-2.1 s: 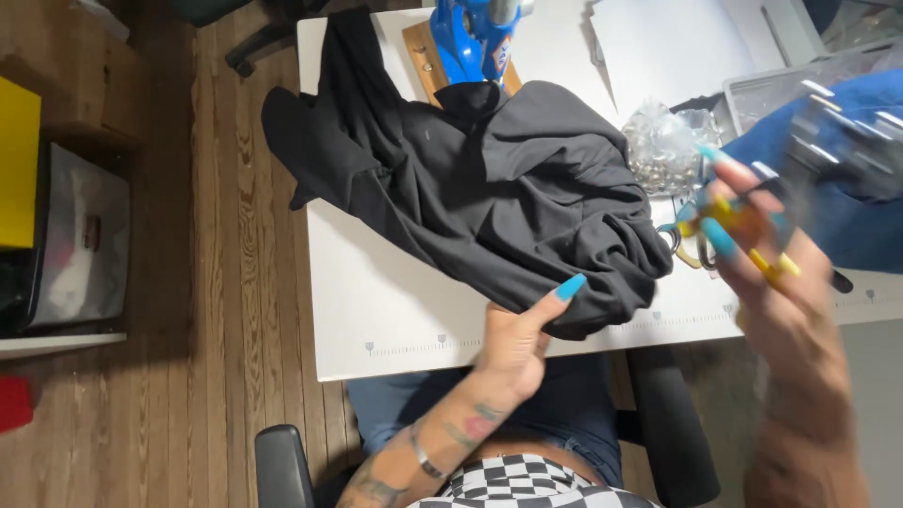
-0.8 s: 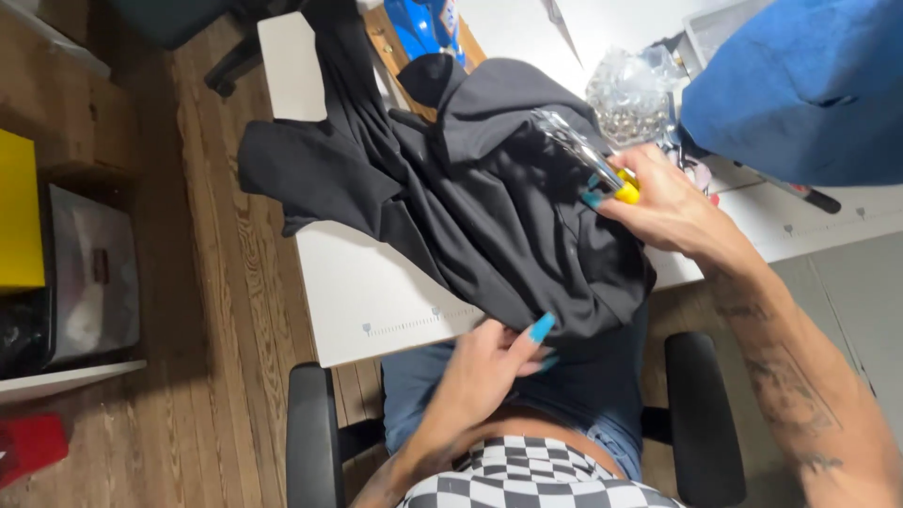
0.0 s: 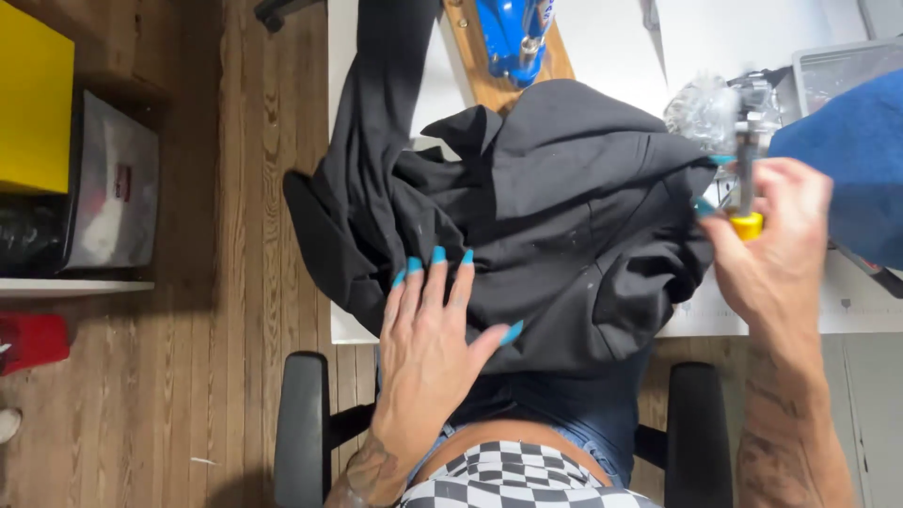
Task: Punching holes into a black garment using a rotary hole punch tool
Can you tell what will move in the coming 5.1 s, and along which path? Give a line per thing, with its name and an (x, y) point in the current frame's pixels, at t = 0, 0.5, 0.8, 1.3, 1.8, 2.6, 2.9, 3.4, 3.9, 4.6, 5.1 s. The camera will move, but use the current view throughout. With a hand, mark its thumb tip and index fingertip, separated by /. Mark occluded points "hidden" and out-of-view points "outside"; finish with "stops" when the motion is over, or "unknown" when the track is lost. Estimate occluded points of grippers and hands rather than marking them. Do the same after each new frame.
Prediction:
black jacket: (508, 226) (529, 230) (541, 229) (537, 228) (566, 237) (504, 215) (507, 206) (508, 202) (516, 201) (503, 187) (496, 182)
yellow-handled rotary hole punch: (746, 162) (708, 240) (719, 221) (689, 305) (750, 370) (579, 431) (541, 392) (542, 354) (554, 355) (547, 332) (536, 336)
left hand: (509, 327)/(466, 264) (627, 62)/(616, 74) (593, 69)/outside (566, 196)/(612, 157) (564, 220)/(577, 180) (490, 305)/(474, 296) (498, 259)/(471, 274) (495, 278)/(492, 278) (500, 306)/(516, 302) (508, 319)/(507, 288) (494, 278)/(510, 254)
right hand: (707, 216)/(729, 174) (668, 295)/(664, 242) (682, 274)/(666, 229) (675, 355)/(658, 294) (731, 427)/(684, 372) (589, 496)/(534, 469) (550, 456)/(506, 436) (548, 413)/(506, 387) (569, 416)/(537, 380) (530, 384)/(525, 336) (531, 387)/(524, 341)

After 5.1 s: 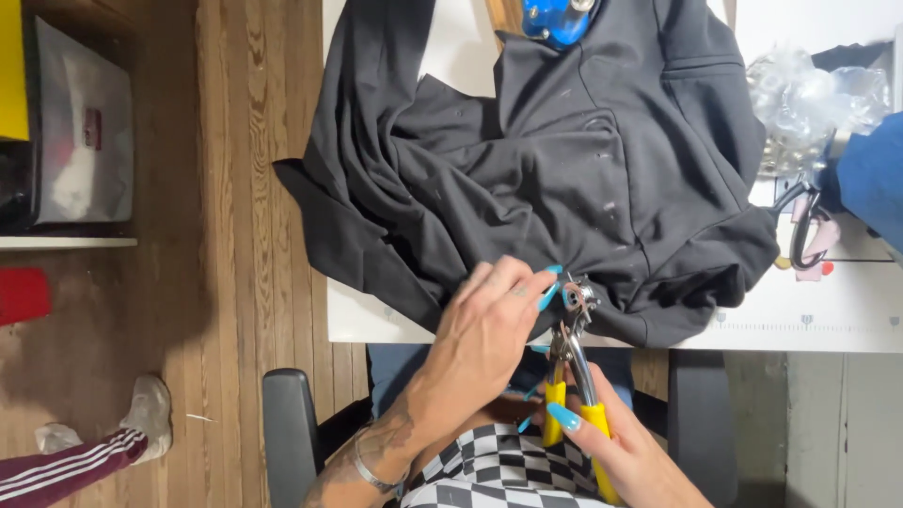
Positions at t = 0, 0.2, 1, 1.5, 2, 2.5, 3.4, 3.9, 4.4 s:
black jacket: (543, 183) (537, 180) (543, 190) (559, 193) (554, 213) (536, 219) (541, 233) (555, 231) (558, 222)
yellow-handled rotary hole punch: (571, 356) (568, 356) (607, 379) (626, 405) (690, 468) (796, 403) (678, 198) (716, 185) (674, 471)
left hand: (535, 301)/(556, 273) (541, 305)/(553, 293) (598, 290)/(627, 255) (557, 296)/(596, 291) (506, 328)/(534, 329) (521, 355)/(506, 328) (585, 412)/(564, 385) (583, 389)/(599, 378) (564, 362)/(577, 409)
right hand: (566, 418)/(555, 356) (569, 412)/(549, 381) (628, 447)/(593, 394) (649, 486)/(613, 420) outside/(644, 459) (768, 462)/(737, 398) (692, 256)/(705, 193) (702, 223)/(743, 177) outside/(639, 459)

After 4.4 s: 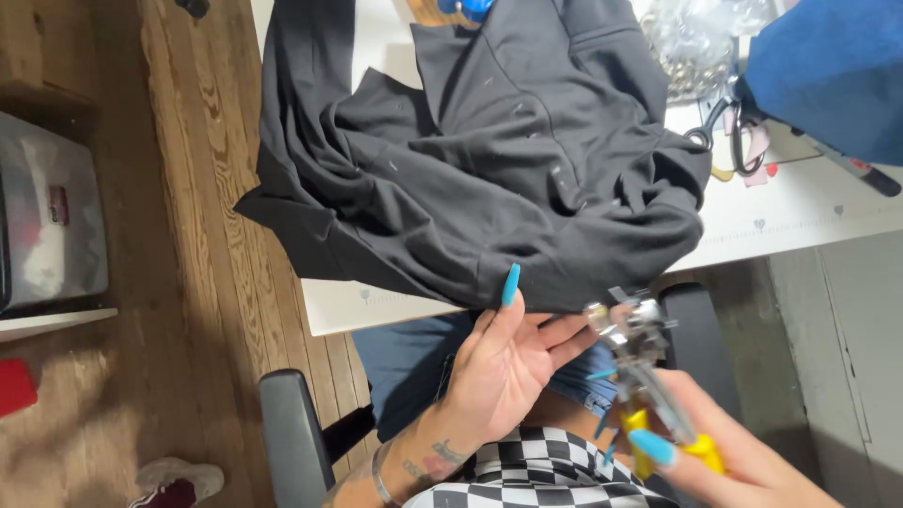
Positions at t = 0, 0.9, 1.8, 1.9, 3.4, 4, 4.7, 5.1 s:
black jacket: (480, 162) (472, 170) (464, 174) (463, 179) (469, 182) (474, 193) stops
yellow-handled rotary hole punch: (645, 384) (567, 369) (568, 361) (568, 365) (523, 346) (531, 352) (543, 347) (534, 349)
left hand: (516, 296)/(530, 330) (519, 286)/(528, 329) (516, 306)/(501, 341) (536, 299)/(535, 313) (512, 315)/(497, 308) (498, 321)/(498, 314) (521, 322)/(490, 290) (507, 327)/(489, 291)
right hand: (646, 444)/(614, 384) (575, 422)/(567, 362) (560, 400)/(564, 364) (564, 409)/(571, 365) (570, 340)/(567, 345) (569, 360)/(572, 364) (565, 321)/(574, 299) (565, 325)/(557, 321)

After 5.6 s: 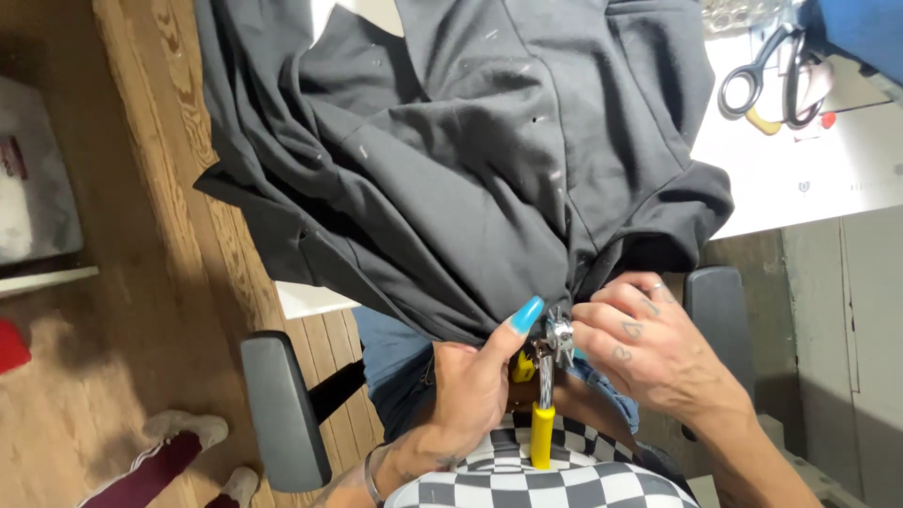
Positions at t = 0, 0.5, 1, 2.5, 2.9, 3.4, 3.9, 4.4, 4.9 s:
black jacket: (473, 162) (468, 170) (467, 169) (466, 181) (466, 179) (470, 186) stops
left hand: (528, 310)/(507, 270) (531, 330)/(518, 293) (543, 295)/(535, 277) (533, 303)/(480, 264) (510, 320)/(484, 278) (525, 330)/(510, 291) (518, 329)/(505, 300) (510, 332)/(468, 298) (511, 338)/(465, 305)
right hand: (580, 346)/(571, 329) (586, 307)/(576, 312) (581, 331)/(572, 324) (605, 325)/(595, 324) (605, 331)/(613, 341) (603, 342)/(609, 343) (603, 326)/(601, 318) (608, 339)/(606, 347) (609, 341)/(615, 348)

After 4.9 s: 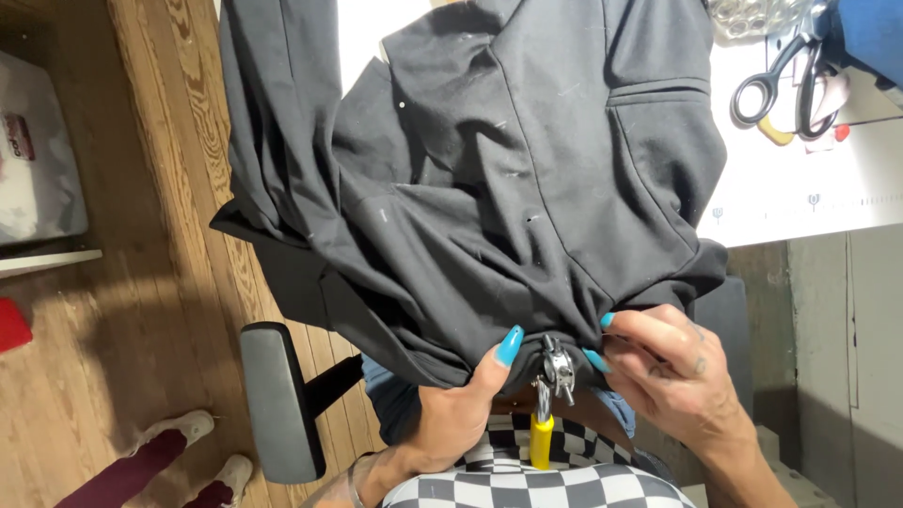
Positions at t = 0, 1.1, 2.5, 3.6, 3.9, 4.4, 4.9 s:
black jacket: (477, 190) (478, 192) (471, 201) (463, 214) (478, 210) (474, 211) (467, 222)
left hand: (515, 338)/(470, 304) (527, 336)/(513, 317) (533, 349)/(526, 311) (518, 354)/(529, 308) (536, 349)/(540, 326) (533, 341)/(540, 335) (514, 352)/(525, 325)
right hand: (611, 344)/(618, 352) (604, 367)/(603, 351) (598, 404)/(597, 333) (598, 402)/(584, 348) (565, 426)/(597, 338) (577, 396)/(590, 349) (564, 409)/(589, 363)

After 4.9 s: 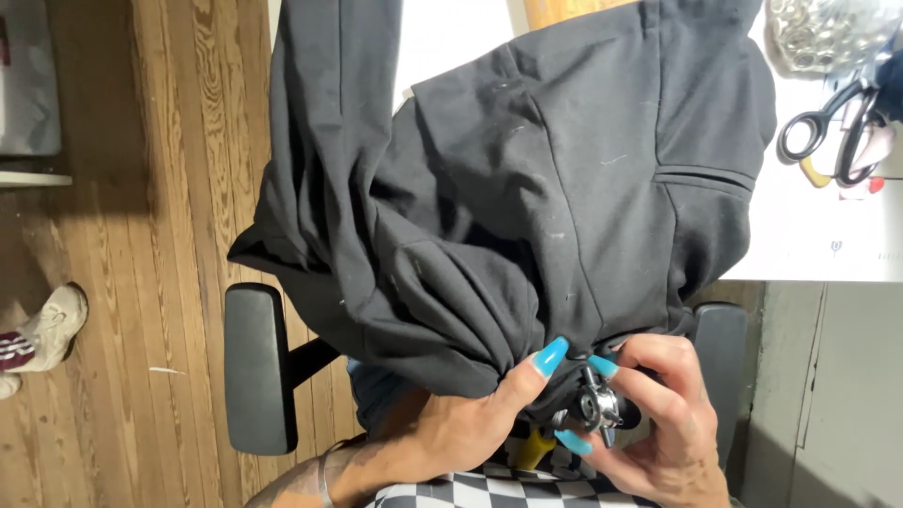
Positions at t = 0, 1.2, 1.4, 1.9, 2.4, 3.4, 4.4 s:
left hand: (544, 355)/(549, 328) (552, 352)/(556, 344) (538, 353)/(542, 310) (573, 380)/(580, 335) (566, 376)/(567, 381) (568, 351)/(577, 330) (564, 366)/(536, 312)
right hand: (581, 420)/(615, 377) (704, 349)/(664, 306) (594, 347)/(566, 323) (592, 335)/(586, 333) (601, 333)/(590, 331) (651, 369)/(640, 329) (627, 403)/(633, 409)

